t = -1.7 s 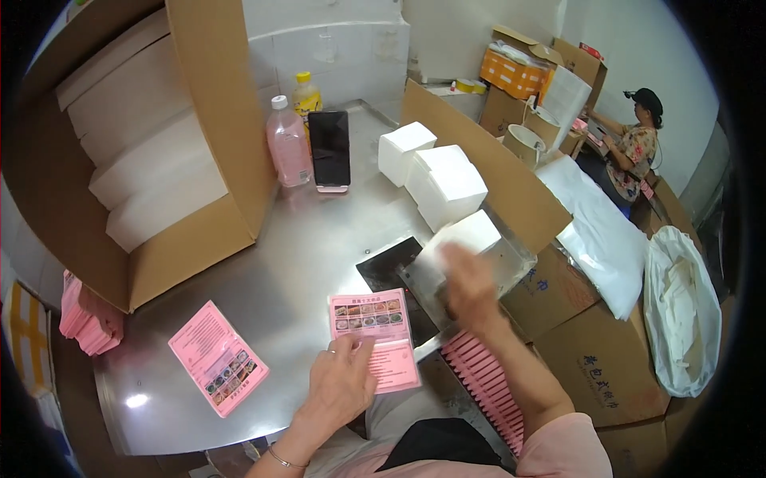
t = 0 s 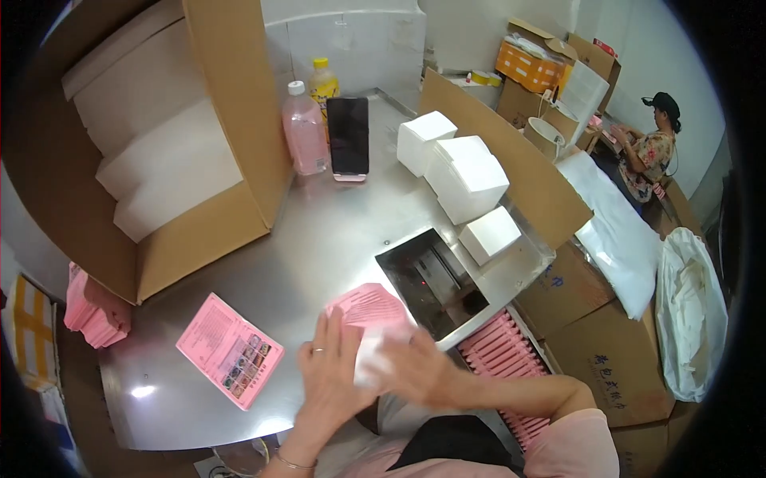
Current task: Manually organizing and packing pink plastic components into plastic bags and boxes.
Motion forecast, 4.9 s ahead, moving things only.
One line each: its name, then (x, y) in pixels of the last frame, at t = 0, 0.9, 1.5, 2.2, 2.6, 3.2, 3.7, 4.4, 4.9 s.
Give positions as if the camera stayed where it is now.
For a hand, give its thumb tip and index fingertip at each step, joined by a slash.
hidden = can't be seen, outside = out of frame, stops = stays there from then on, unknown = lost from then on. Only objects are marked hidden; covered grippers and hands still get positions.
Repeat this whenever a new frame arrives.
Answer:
pink printed tissue wrapper: (370, 320) (391, 335) (385, 295) (450, 279) hidden hidden hidden hidden hidden
pink printed tissue wrapper: (230, 350) (230, 350) (230, 350) (230, 350) (230, 350) (210, 349) (210, 353) (350, 333) (347, 328)
folded white tissue: (373, 356) (405, 338) hidden hidden hidden hidden hidden hidden hidden
folded white tissue: hidden hidden hidden hidden hidden (492, 229) (492, 225) (366, 361) (345, 333)
left hand: (374, 367)/(358, 327) (394, 365)/(376, 336) (380, 346)/(356, 288) (357, 136)/(344, 95) (359, 133)/(343, 92) (270, 379)/(251, 349) (219, 375)/(214, 365) (366, 373)/(337, 331) (368, 356)/(346, 326)
right hand: (388, 367)/(375, 347) (479, 251)/(479, 234) (386, 298)/(382, 288) (404, 336)/(399, 317) (403, 334)/(397, 316) (479, 261)/(482, 241) (484, 240)/(486, 241) (378, 383)/(363, 368) (474, 252)/(480, 237)

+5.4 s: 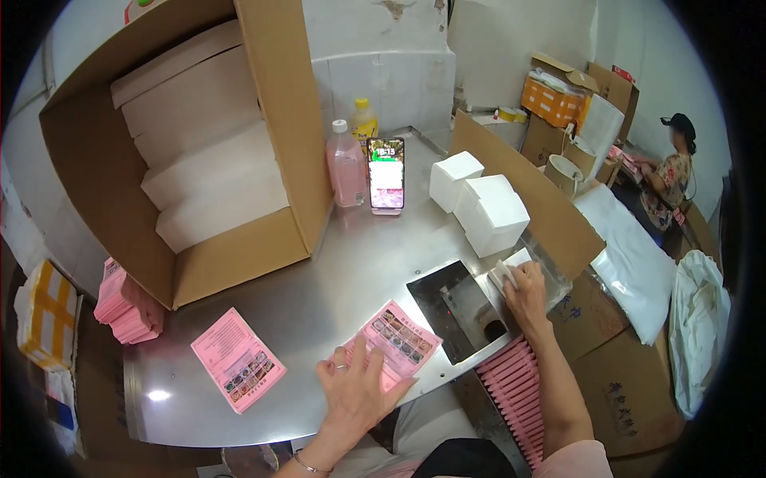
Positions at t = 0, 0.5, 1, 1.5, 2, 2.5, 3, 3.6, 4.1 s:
pink printed tissue wrapper: (388, 348) (391, 338) (454, 306) (477, 320) hidden hidden hidden hidden hidden
pink printed tissue wrapper: (238, 360) (238, 360) (238, 360) (227, 351) (405, 360) (368, 358) (374, 343) (385, 357) (398, 360)
folded white tissue: hidden (514, 271) (514, 271) (515, 265) (430, 320) (365, 348) hidden hidden hidden
folded white tissue: hidden hidden hidden hidden (511, 274) (511, 274) (510, 281) (486, 208) (504, 213)
left hand: (409, 378)/(381, 352) (402, 389)/(395, 343) (329, 401)/(327, 378) (242, 370)/(239, 365) (406, 392)/(398, 366) (392, 384)/(376, 351) (399, 373)/(366, 354) (393, 375)/(376, 359) (401, 376)/(390, 357)
right hand: (512, 277)/(509, 267) (396, 364)/(383, 345) (465, 308)/(468, 304) (506, 281)/(508, 277) (452, 348)/(443, 333) (451, 334)/(449, 319) (517, 288)/(517, 285) (492, 218)/(493, 214) (505, 231)/(500, 212)

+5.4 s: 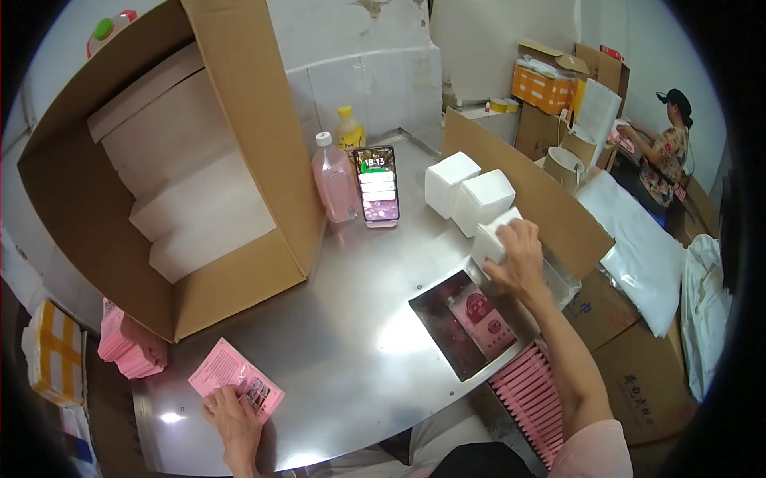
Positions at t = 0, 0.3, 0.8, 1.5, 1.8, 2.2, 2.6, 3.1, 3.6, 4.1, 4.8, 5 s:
pink printed tissue wrapper: (237, 381) (292, 369) (415, 373) (399, 364) (391, 366) (405, 354) (450, 321) (481, 320) hidden hidden hidden hidden
pink printed tissue wrapper: hidden (240, 388) (240, 388) (240, 388) (240, 388) (240, 388) (240, 388) (246, 380) (421, 372) (399, 364) (424, 376) (412, 356)
stack of white tissues: (497, 240) (514, 262) stops
folded white tissue: hidden (518, 243) (508, 259) (398, 364) hidden hidden hidden hidden hidden hidden hidden hidden
folded white tissue: hidden hidden hidden hidden (521, 245) (407, 395) hidden hidden hidden hidden hidden hidden
folded white tissue: hidden hidden hidden hidden hidden hidden hidden (520, 247) (471, 288) (400, 360) hidden hidden
folded white tissue: hidden hidden hidden hidden hidden hidden hidden hidden hidden hidden (447, 326) (423, 357)
left hand: (241, 402)/(234, 394) (300, 401)/(300, 394) (409, 400)/(404, 392) (409, 397)/(395, 367) (413, 390)/(390, 365) (410, 404)/(400, 363) (393, 413)/(386, 377) (249, 400)/(247, 388) (423, 404)/(420, 375) (411, 395)/(395, 360) (419, 402)/(408, 369) (412, 396)/(408, 352)
right hand: (489, 266)/(499, 237) (508, 264)/(515, 256) (502, 286)/(501, 269) (505, 282)/(508, 261) (511, 265)/(515, 260) (432, 400)/(417, 387) (448, 329)/(450, 322) (510, 268)/(513, 263) (486, 318)/(477, 300) (450, 354)/(445, 338) (463, 351)/(455, 333) (416, 378)/(410, 365)

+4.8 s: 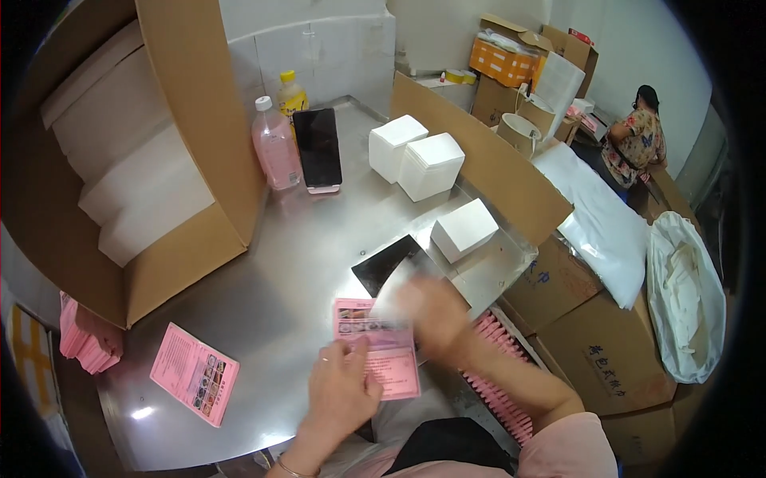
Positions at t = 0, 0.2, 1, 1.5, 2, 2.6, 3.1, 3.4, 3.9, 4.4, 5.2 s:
pink printed tissue wrapper: (376, 349) (360, 328) (434, 288) hidden hidden hidden hidden hidden hidden hidden hidden
pink printed tissue wrapper: (194, 373) (194, 373) (196, 361) (356, 326) (330, 329) (358, 357) (371, 302) (421, 274) (426, 309) hidden hidden
folded white tissue: (396, 295) (373, 329) hidden hidden hidden hidden hidden hidden hidden hidden hidden
folded white tissue: hidden hidden (471, 212) (407, 275) (330, 339) hidden hidden hidden hidden hidden hidden
folded white tissue: hidden hidden hidden hidden (470, 220) (436, 235) (370, 296) hidden hidden hidden hidden
clear plastic bag: hidden hidden hidden hidden (592, 222) (592, 222) (592, 222) (592, 222) (587, 218) (589, 218) (266, 340)
left hand: (374, 377)/(359, 342) (365, 371)/(356, 324) (208, 384)/(202, 374) (364, 380)/(345, 334) (343, 362)/(322, 330) (367, 391)/(352, 358) (331, 381)/(312, 336) (234, 386)/(213, 361) (181, 391)/(167, 369) (185, 388)/(172, 367) (147, 426)/(137, 412)
right hand: (415, 321)/(404, 302) (368, 352)/(360, 338) (463, 237)/(462, 228) (363, 356)/(353, 338) (441, 242)/(451, 239) (445, 262)/(440, 242) (376, 302)/(370, 287) (453, 304)/(448, 294) (571, 207)/(573, 209) (599, 192)/(594, 195) (302, 411)/(296, 406)

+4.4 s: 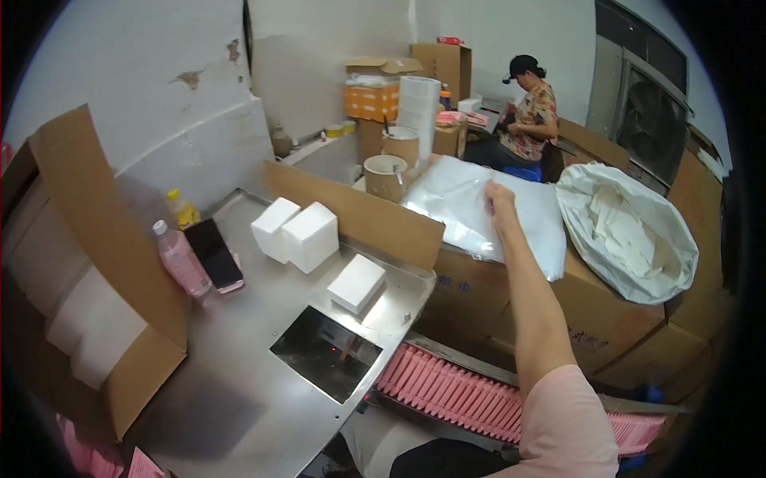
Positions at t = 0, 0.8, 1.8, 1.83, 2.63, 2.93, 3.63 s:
clear plastic bag: (481, 213) (218, 429) (208, 417) (209, 418) (219, 404) (215, 399) (200, 398)
left hand: outside/(166, 472) outside (243, 440)/(236, 420) (229, 437)/(220, 418) (199, 442)/(196, 434) (223, 467)/(206, 457) outside
right hand: (482, 185)/(478, 190) (275, 477)/(269, 475) (230, 389)/(210, 362) (230, 390)/(209, 363) (244, 445)/(231, 433) (256, 406)/(244, 386) (275, 402)/(262, 389)

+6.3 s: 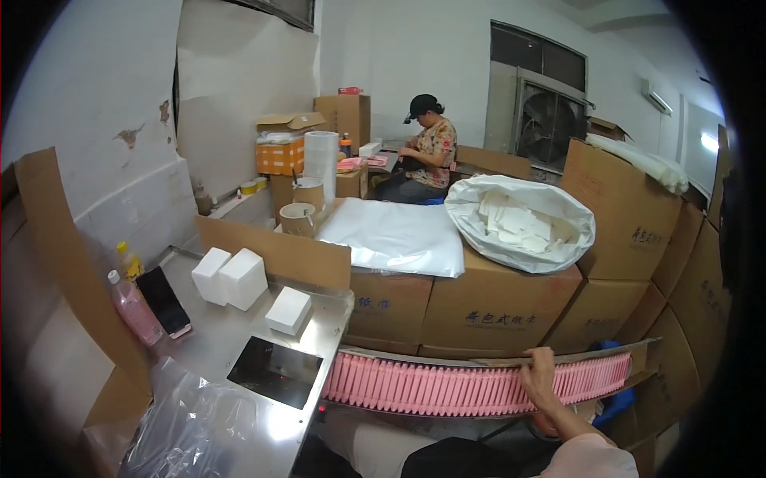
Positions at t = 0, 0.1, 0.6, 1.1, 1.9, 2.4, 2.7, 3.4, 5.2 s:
left hand: outside outside (385, 467)/(394, 459) (447, 449)/(461, 435) (497, 420)/(500, 388) (492, 409)/(461, 385) (484, 405)/(458, 382) (451, 408)/(443, 383) (448, 410)/(401, 384)
right hand: (525, 366)/(527, 352) (535, 366)/(544, 353) (524, 395)/(550, 381) (520, 395)/(551, 375) (521, 393)/(551, 373) (522, 391)/(552, 372) (521, 390)/(550, 371) (524, 391)/(552, 374) (515, 397)/(546, 374)

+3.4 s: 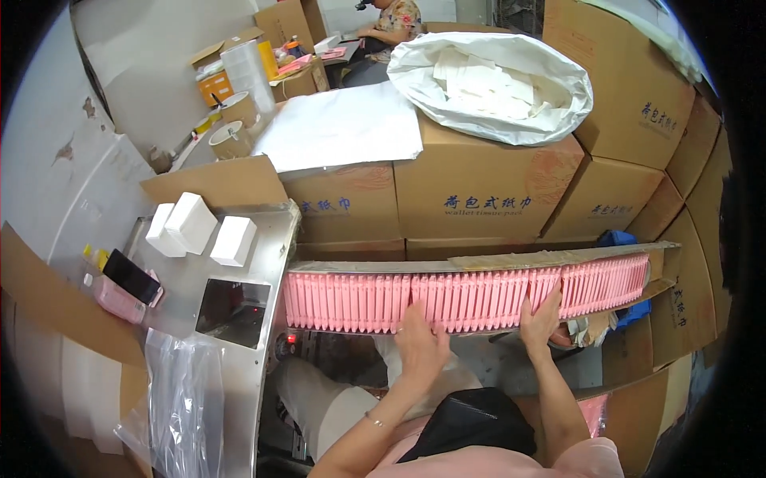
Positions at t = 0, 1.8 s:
left hand: (438, 326)/(423, 297) (436, 327)/(380, 298)
right hand: (528, 301)/(560, 281) (514, 312)/(553, 281)

